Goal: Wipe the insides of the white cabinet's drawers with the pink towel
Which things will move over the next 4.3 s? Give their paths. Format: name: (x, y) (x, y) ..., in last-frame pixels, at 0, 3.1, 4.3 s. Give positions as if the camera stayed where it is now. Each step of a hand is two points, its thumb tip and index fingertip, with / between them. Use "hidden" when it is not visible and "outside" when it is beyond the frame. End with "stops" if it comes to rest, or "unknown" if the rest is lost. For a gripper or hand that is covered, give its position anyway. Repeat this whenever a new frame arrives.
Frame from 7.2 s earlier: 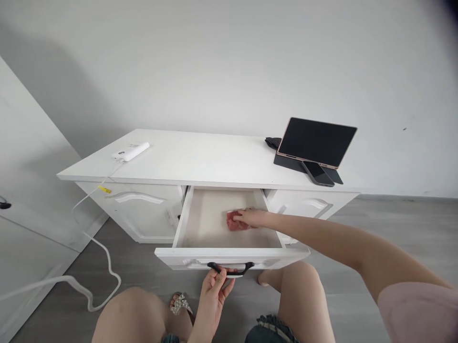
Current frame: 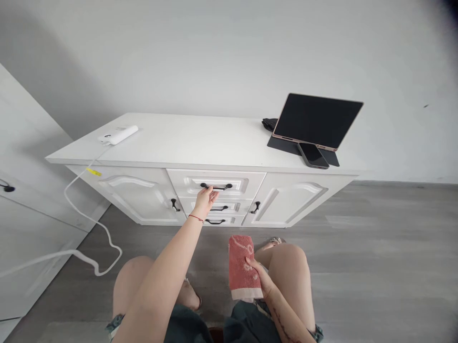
pink towel: (243, 266) (223, 216) (211, 210)
white drawer with black handle: (217, 207) (215, 245) (215, 249)
left hand: (213, 186)/(210, 188) (213, 253)/(212, 250) (211, 255)/(212, 253)
right hand: (246, 258)/(241, 260) (218, 216)/(215, 210) (214, 219)/(206, 215)

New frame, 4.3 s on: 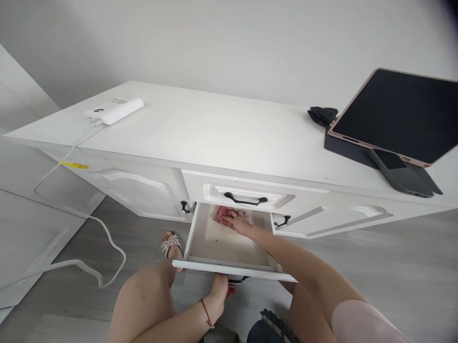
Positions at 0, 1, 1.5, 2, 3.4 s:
pink towel: (227, 216) (238, 229) (244, 235) (248, 255) (200, 236)

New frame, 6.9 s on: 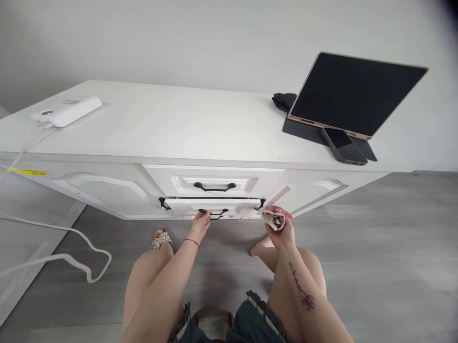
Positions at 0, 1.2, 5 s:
pink towel: (274, 219) (246, 303) (262, 261)
white drawer with black handle: (213, 207) (217, 219) (217, 219)
left hand: (212, 211)/(205, 216) (238, 298)/(233, 277) (210, 184)/(208, 185)

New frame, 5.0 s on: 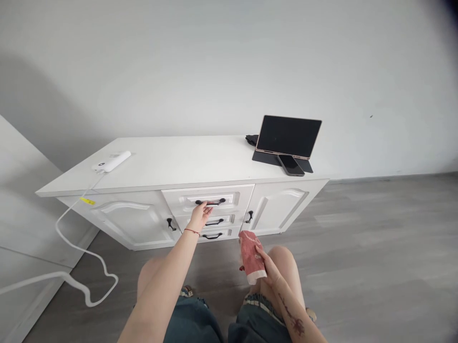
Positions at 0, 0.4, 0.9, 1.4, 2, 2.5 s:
pink towel: (251, 256) (259, 260) (266, 274) (278, 296) (222, 205) (182, 230)
white drawer with black handle: (210, 199) (210, 205) (210, 225) (210, 238) (209, 247) (207, 245)
left hand: (207, 201)/(206, 201) (207, 209)/(205, 211) (207, 228)/(205, 230) (207, 242)/(205, 245) (207, 252)/(204, 255) (205, 252)/(203, 257)

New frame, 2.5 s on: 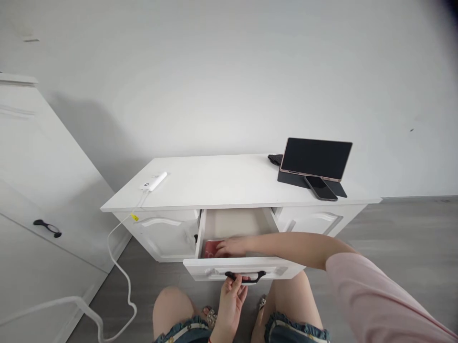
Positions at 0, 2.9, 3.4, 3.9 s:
pink towel: (214, 249) hidden hidden (250, 242)
left hand: (240, 276)/(237, 280) (240, 285)/(238, 289) (241, 285)/(239, 290) (241, 276)/(239, 280)

